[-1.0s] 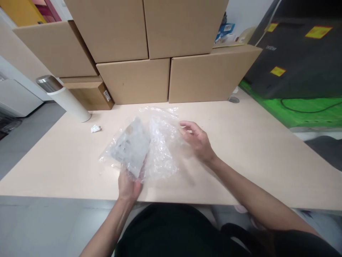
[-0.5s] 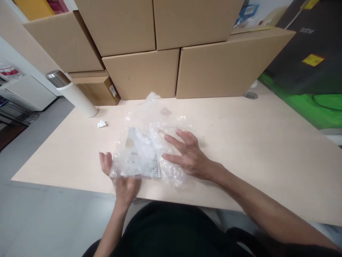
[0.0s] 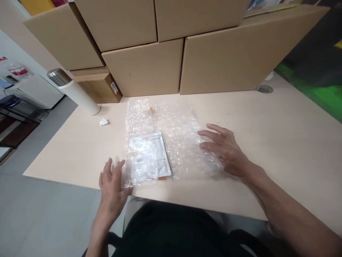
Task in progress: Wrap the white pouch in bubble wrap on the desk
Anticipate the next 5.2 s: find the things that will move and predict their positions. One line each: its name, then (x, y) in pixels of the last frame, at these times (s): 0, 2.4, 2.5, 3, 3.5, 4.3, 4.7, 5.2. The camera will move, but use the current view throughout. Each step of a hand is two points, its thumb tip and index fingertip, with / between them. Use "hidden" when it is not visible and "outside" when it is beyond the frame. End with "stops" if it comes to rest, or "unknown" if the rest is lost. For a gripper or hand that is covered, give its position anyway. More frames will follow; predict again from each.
white pouch with yellow circles: (149, 156) (107, 160) (107, 158) (140, 149) (140, 153) (177, 135) (177, 134) (175, 133)
clear bubble wrap sheet: (168, 141) hidden (150, 144) (155, 142) (157, 143) (178, 132) (178, 130) (177, 129)
right hand: (208, 146)/(201, 149) (102, 164)/(108, 152) (100, 162)/(107, 152) (148, 142)/(146, 143) (140, 140)/(139, 143) (180, 119)/(183, 119) (167, 113)/(171, 110) (178, 107)/(184, 104)

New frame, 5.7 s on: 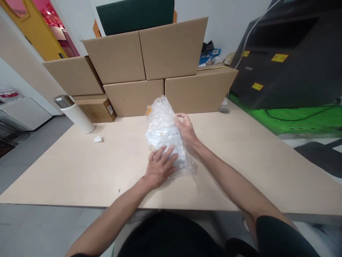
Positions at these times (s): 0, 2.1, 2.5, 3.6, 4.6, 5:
clear bubble wrap sheet: (167, 138) (167, 149) (165, 152) (167, 155) (164, 151) (166, 148)
left hand: (173, 166)/(177, 156) (157, 140)/(146, 129) (160, 162)/(151, 133) (157, 162)/(153, 132) (155, 163)/(163, 143) (154, 150)/(155, 131)
right hand: (174, 117)/(177, 117) (169, 137)/(174, 127) (169, 159)/(172, 133) (175, 165)/(169, 135) (173, 164)/(165, 142) (175, 147)/(171, 134)

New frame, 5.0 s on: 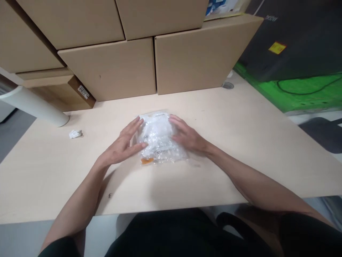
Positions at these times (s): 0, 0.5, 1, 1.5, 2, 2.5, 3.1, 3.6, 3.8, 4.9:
white pouch with yellow circles: (158, 133) (155, 132) (146, 128) (133, 137) (144, 146) (148, 151) (158, 150) (124, 147) (122, 148) (122, 153)
clear bubble wrap sheet: (160, 138) (157, 134) (152, 133) (152, 137) (162, 140) (164, 144) (173, 144) (175, 142) (176, 141) (156, 137)
left hand: (146, 147)/(145, 121) (156, 154)/(160, 132) (125, 129)/(125, 116) (116, 160)/(103, 149) (101, 159)/(103, 159) (103, 173)/(104, 166) (143, 158)/(140, 162) (101, 155)/(101, 159) (101, 156)/(102, 161) (95, 169)/(117, 148)
right hand: (171, 139)/(166, 122) (176, 129)/(173, 121) (168, 138)/(168, 121) (189, 118)/(191, 111) (209, 103)/(215, 99) (198, 111)/(205, 103) (201, 115)/(209, 107) (202, 112)/(210, 108) (210, 107)/(215, 100) (130, 177)/(123, 155)

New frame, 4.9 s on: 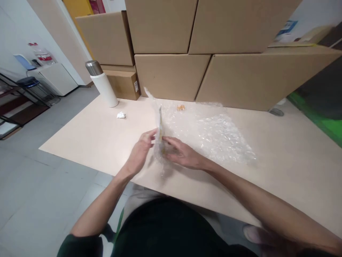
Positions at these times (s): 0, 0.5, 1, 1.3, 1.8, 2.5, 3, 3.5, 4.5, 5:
white pouch with yellow circles: (160, 136) (180, 139) (181, 139) (210, 128) (213, 132) (209, 171) (199, 165) (191, 139) (187, 137) (186, 141)
clear bubble wrap sheet: (190, 134) (198, 133) (199, 133) (210, 125) (211, 127) (198, 167) (187, 162) (189, 143) (186, 143) (185, 146)
left hand: (148, 136)/(159, 130) (194, 153)/(190, 141) (171, 132)/(161, 122) (231, 146)/(228, 128) (235, 155)/(230, 136) (196, 146)/(201, 127) unknown
right hand: (163, 156)/(159, 139) (203, 145)/(195, 141) (188, 140)/(185, 142) (226, 140)/(218, 130) (231, 128)/(229, 130) (226, 162)/(208, 153) (241, 150)/(230, 137) (210, 130)/(212, 134) (202, 135)/(208, 124) (188, 159)/(197, 127)

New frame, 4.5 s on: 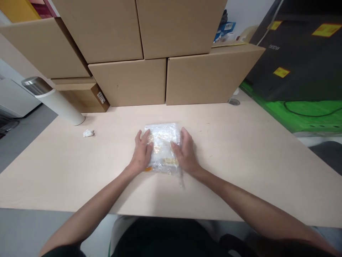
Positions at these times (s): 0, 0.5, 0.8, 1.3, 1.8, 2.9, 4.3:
white pouch with yellow circles: (163, 144) (163, 149) (163, 148) (164, 149) (163, 147) (162, 142) (142, 147)
clear bubble wrap sheet: (164, 149) (164, 152) (164, 152) (165, 150) (163, 150) (164, 145) (150, 138)
right hand: (173, 142)/(178, 128) (165, 168)/(168, 133) (167, 168)/(170, 132) (174, 170)/(174, 132) (172, 164)/(172, 132) (180, 145)/(179, 134) (197, 137)/(198, 130)

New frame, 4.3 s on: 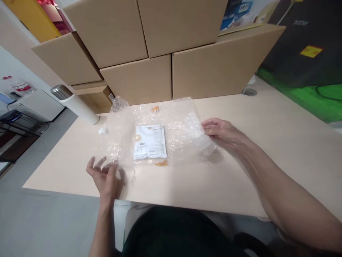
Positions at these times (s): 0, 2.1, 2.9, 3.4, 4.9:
white pouch with yellow circles: (150, 142) (170, 146) (130, 151) hidden (155, 146)
clear bubble wrap sheet: (158, 133) (180, 141) (178, 141) (170, 142) (174, 136)
left hand: (116, 161)/(98, 155) (160, 150)/(155, 143) (121, 155)/(115, 159) unknown
right hand: (204, 131)/(205, 124) (219, 143)/(216, 133) (223, 139)/(224, 132) (203, 128)/(203, 122) (161, 146)/(161, 148)

